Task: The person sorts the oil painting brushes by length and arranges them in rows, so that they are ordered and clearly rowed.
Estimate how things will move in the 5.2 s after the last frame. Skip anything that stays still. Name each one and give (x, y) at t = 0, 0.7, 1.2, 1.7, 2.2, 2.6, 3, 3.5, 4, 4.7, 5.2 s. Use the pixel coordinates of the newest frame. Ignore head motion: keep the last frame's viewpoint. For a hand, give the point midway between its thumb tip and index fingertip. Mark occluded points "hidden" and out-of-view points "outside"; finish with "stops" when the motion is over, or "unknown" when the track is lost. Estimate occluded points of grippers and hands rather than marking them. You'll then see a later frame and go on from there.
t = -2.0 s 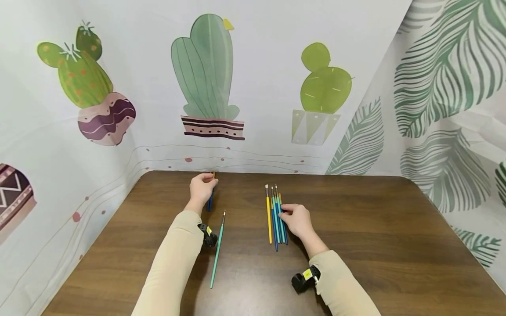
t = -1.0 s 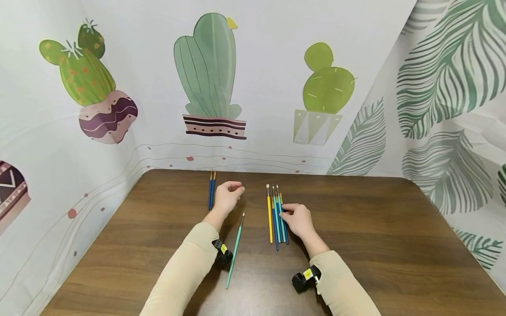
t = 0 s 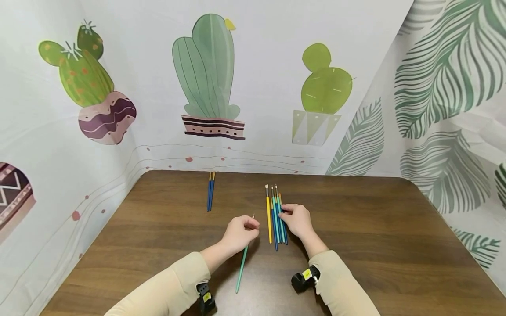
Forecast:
long mint-green paintbrush: (245, 255) (226, 252) (206, 250) (195, 254) (195, 249) (195, 249) (198, 245) stops
left hand: (259, 230) (234, 231) (215, 227) (204, 230) (203, 225) (202, 223) (215, 208) (244, 204) (263, 200) (268, 195) (272, 193)

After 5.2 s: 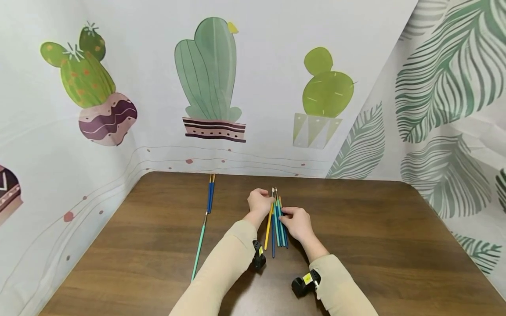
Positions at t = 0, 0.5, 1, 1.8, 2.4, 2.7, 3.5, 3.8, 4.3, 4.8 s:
long yellow paintbrush: (270, 219) (269, 221) (262, 220) (249, 221) (216, 227) (199, 232) (194, 243) stops
left hand: (272, 196) (272, 196) (266, 195) (249, 192) (217, 196) (203, 200) (201, 215) (202, 216) (201, 217) (200, 213)

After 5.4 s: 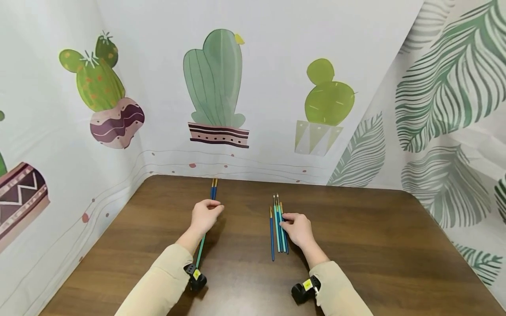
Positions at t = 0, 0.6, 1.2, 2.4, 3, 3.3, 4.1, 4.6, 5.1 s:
short dark-blue paintbrush: (272, 233) (272, 233) (272, 234) hidden (266, 235) (263, 232) (241, 221) (222, 214) (212, 200)
left hand: (222, 206) (261, 206) (273, 206) (271, 208) (266, 206) (262, 204) (241, 194) (222, 185) (206, 176)

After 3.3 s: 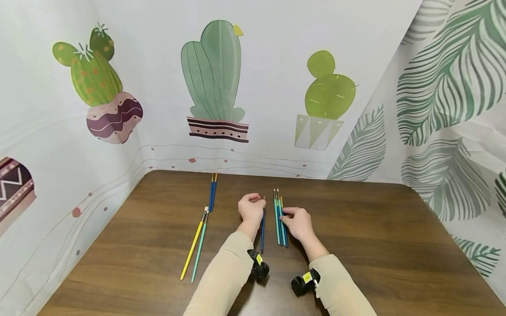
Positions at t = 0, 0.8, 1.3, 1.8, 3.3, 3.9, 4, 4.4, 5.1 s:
short dark-blue paintbrush: (263, 227) (241, 217) (222, 209) (212, 196) (207, 195) stops
left hand: (262, 200) (241, 190) (221, 180) (205, 172) (205, 176) (202, 175) (202, 176) (214, 184) (251, 194)

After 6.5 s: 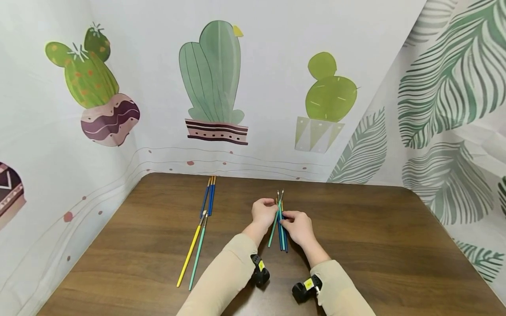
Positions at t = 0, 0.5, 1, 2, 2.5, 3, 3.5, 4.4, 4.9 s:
long mint-green paintbrush: (276, 219) (276, 221) (275, 221) (263, 220) (250, 217) (236, 221) (223, 223) (191, 225) (182, 230)
left hand: (278, 204) (281, 201) (277, 200) (261, 195) (248, 193) (238, 193) (224, 193) (194, 194) (187, 202)

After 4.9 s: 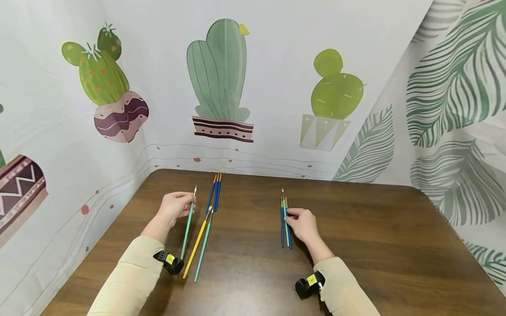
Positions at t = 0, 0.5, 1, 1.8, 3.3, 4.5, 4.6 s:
long mint-green paintbrush: (188, 225) (193, 234) (198, 242) (200, 243) hidden (201, 242) (201, 242)
left hand: (194, 197) (200, 207) (203, 215) (207, 217) (230, 202) (276, 202) (279, 202)

